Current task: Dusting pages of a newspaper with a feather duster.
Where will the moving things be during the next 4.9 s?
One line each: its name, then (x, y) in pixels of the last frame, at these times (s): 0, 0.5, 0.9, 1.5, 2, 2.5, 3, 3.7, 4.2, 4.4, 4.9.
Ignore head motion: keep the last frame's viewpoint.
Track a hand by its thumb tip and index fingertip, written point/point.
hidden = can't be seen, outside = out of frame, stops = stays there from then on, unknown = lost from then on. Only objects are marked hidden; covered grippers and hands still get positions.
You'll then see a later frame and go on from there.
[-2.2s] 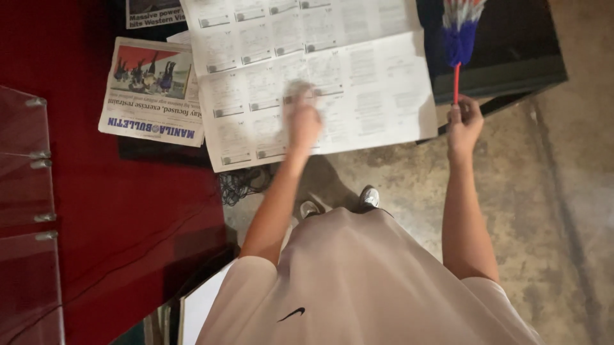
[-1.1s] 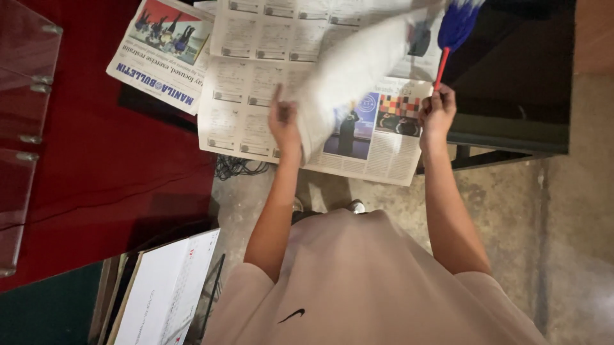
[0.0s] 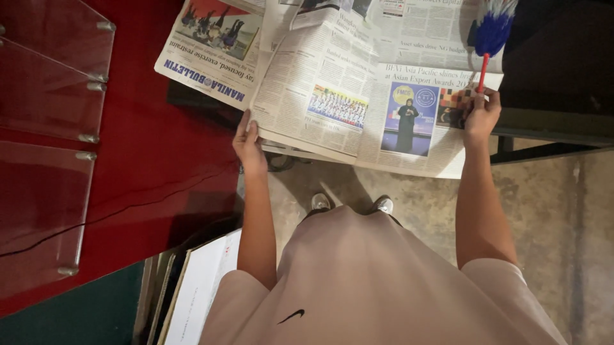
multicolored feather duster with red handle: (493, 33) (490, 27) (492, 35) (512, 37) (507, 43) (520, 33) (527, 30) (428, 35) (325, 51) (351, 69) (341, 67)
open broadsheet newspaper: (374, 67) (372, 69) (369, 69) (365, 69) (363, 74) (375, 71) (367, 71) (366, 75) (373, 77) stops
left hand: (256, 122)/(247, 110) (259, 121)/(258, 111) (422, 135)/(417, 124) (438, 128)/(434, 125) (473, 136)/(461, 128) (359, 90)/(359, 88) (266, 109)/(259, 109) (251, 107)/(241, 87) (338, 99)/(346, 105) (325, 112)/(327, 117) (315, 106)/(322, 115)
right hand: (479, 91)/(478, 91) (479, 87)/(475, 88) (480, 91)/(473, 94) (470, 99)/(463, 100) (468, 101)/(463, 108) (481, 88)/(470, 92) (483, 83)/(479, 88) (424, 105)/(411, 110) (371, 121)/(365, 120) (415, 107)/(422, 89) (424, 106)/(434, 85)

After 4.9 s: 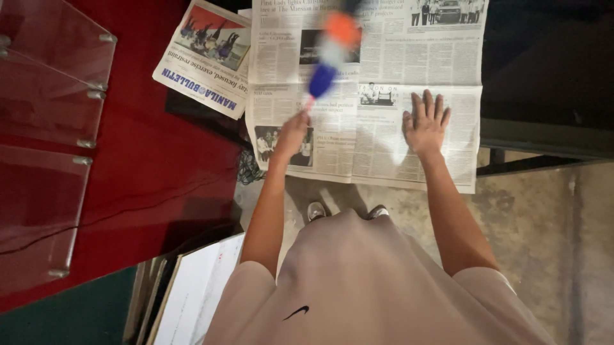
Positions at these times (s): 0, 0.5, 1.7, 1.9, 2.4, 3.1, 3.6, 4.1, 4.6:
multicolored feather duster with red handle: (324, 75) (317, 121) (257, 64) (255, 48) (356, 48) (373, 49) (384, 44) (351, 57) (370, 59)
open broadsheet newspaper: (360, 82) (360, 82) (360, 82) (360, 82) (360, 82) (345, 90) (343, 91) (315, 79) (322, 84)
left hand: (298, 112)/(307, 120) (289, 152)/(295, 156) (261, 107)/(263, 108) (271, 89)/(274, 92) (353, 92)/(354, 91) (257, 98)/(225, 87) (247, 84)/(246, 82) (215, 53)/(215, 51) (220, 66)/(222, 62)
right hand: (404, 114)/(413, 93) (404, 114)/(412, 93) (405, 116)/(413, 96) (405, 119)/(413, 96) (344, 113)/(347, 103) (353, 107)/(349, 107) (364, 105)/(360, 102) (376, 117)/(374, 112) (385, 116)/(383, 120)

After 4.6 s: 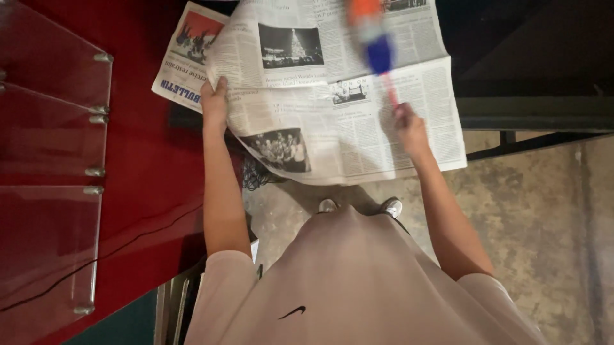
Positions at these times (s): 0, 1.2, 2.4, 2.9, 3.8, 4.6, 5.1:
multicolored feather duster with red handle: (378, 52) (535, 53) (525, 35) (432, 8) (461, 13) (492, 14) (588, 52)
open broadsheet newspaper: (328, 82) (336, 65) (340, 68) (357, 80) (338, 71) (321, 66) (366, 36)
left hand: (225, 78)/(226, 72) (258, 105)/(210, 86) (414, 114)/(406, 111) (299, 140)/(285, 144) (255, 130)/(242, 134) (244, 108)/(239, 100) (272, 65)/(271, 56)
right hand: (399, 109)/(397, 113) (523, 118)/(522, 118) (490, 94)/(491, 84) (429, 83)/(432, 73) (433, 85)/(449, 79) (443, 84)/(462, 74) (483, 96)/(511, 88)

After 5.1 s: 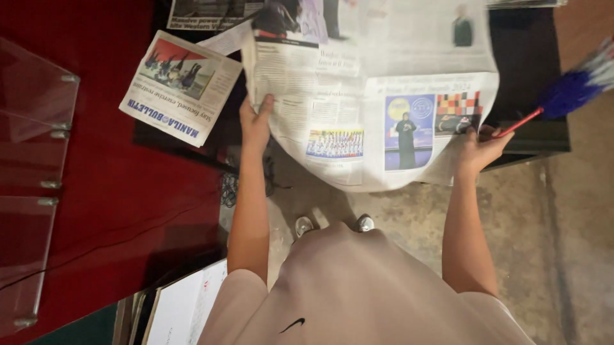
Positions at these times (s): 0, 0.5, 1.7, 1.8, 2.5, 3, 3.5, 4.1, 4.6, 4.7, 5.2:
multicolored feather duster with red handle: (567, 94) (562, 87) (363, 106) (350, 95) (259, 136) (241, 136) (352, 64) (412, 93) (411, 148) (453, 141) (436, 99)
open broadsheet newspaper: (366, 81) (374, 81) (382, 94) stops
left hand: (271, 95)/(269, 86) (279, 98)/(254, 77) (336, 127)/(336, 123) (323, 113)/(324, 121) (267, 168)/(271, 170) (265, 164)/(271, 167) (350, 113)/(353, 107) (337, 120)/(329, 94) (340, 120)/(332, 93) (343, 120)/(335, 93) (406, 203)/(423, 190)
right hand: (471, 129)/(497, 123) (475, 123)/(496, 122) (423, 131)/(422, 131) (423, 126)/(419, 131) (414, 126)/(409, 132) (403, 127)/(398, 132) (362, 138)/(360, 129) (432, 156)/(426, 162) (436, 199)/(438, 208) (448, 196)/(452, 203) (456, 155)/(459, 161)

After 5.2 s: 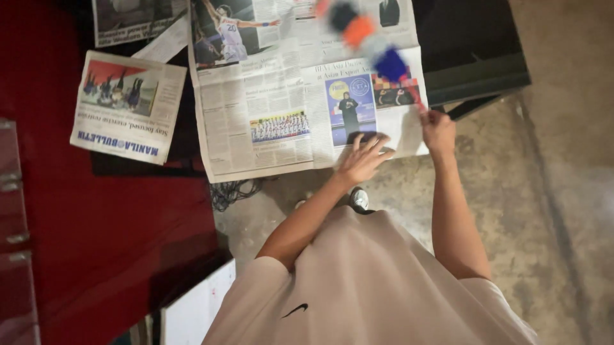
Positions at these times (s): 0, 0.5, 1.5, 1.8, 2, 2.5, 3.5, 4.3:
multicolored feather duster with red handle: (388, 62) (465, 14) outside outside (382, 18) (389, 12) (209, 73) (255, 149)
open broadsheet newspaper: (305, 69) (308, 71) (320, 62) (314, 65) (314, 68) (286, 65) stops
left hand: (377, 172)/(390, 155) (393, 149)/(391, 146) (241, 158)/(241, 159) (225, 166)/(222, 166) (250, 136)/(244, 123) (274, 132)/(268, 121) (234, 103)/(237, 106) (262, 190)/(264, 191)
right hand: (417, 115)/(422, 120) (461, 75)/(456, 91) (426, 66)/(415, 74) (421, 66)/(417, 73) (397, 81)/(394, 89) (397, 78)/(396, 80) (390, 82)/(393, 94) (391, 76)/(390, 93)

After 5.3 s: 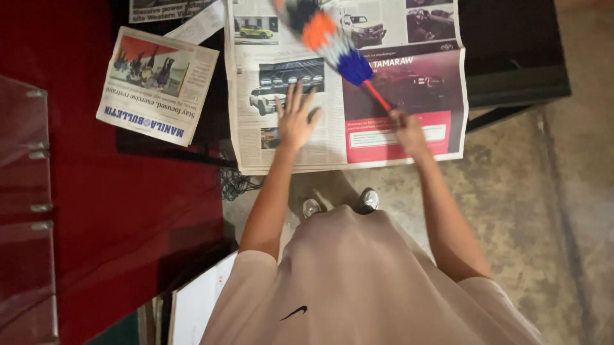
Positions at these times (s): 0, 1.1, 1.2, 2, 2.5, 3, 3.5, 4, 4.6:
multicolored feather duster with red handle: (352, 65) (465, 90) (429, 100) (498, 8) outside (475, 9) (479, 16) (461, 18) (368, 45)
open broadsheet newspaper: (342, 56) (342, 56) (342, 56) (353, 68) (353, 66) (352, 71) (358, 77) (365, 76) (366, 70)
left hand: (322, 109)/(315, 88) (328, 111)/(338, 84) (363, 119)/(375, 107) (407, 144)/(405, 145) (419, 147)/(407, 139) (354, 112)/(347, 116) (290, 169)/(287, 176) (324, 136)/(314, 115) (366, 96)/(372, 93)
right hand: (393, 113)/(393, 117) (486, 145)/(476, 163) (468, 141)/(466, 150) (498, 72)/(487, 85) (504, 64)/(493, 79) (463, 76)/(451, 87) (467, 74)/(454, 86) (457, 79)/(450, 86) (383, 108)/(381, 101)

